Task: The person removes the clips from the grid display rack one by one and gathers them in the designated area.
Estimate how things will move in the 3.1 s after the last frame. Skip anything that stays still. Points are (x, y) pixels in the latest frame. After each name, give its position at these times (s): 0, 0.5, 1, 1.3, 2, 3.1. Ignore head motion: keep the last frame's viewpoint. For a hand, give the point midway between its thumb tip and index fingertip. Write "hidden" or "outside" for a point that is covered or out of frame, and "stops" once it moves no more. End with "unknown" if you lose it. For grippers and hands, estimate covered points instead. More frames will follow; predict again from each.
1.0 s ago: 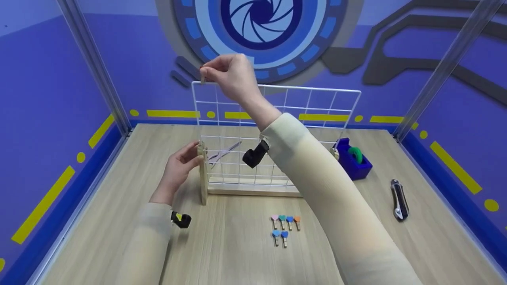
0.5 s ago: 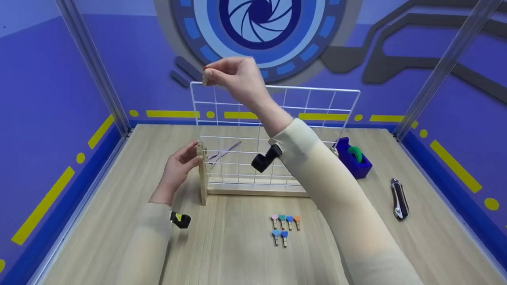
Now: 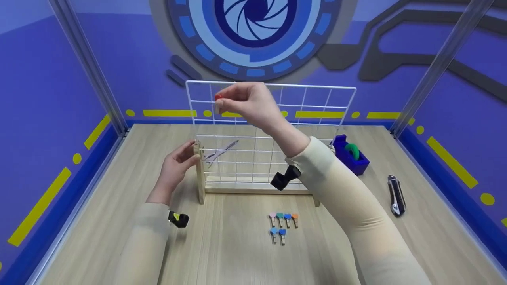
small wooden clip with red heart: (219, 103) (241, 126) (265, 145) (278, 159) (294, 193) (292, 235)
right hand: (220, 104) (242, 126) (267, 146) (279, 160) (294, 193) (292, 234)

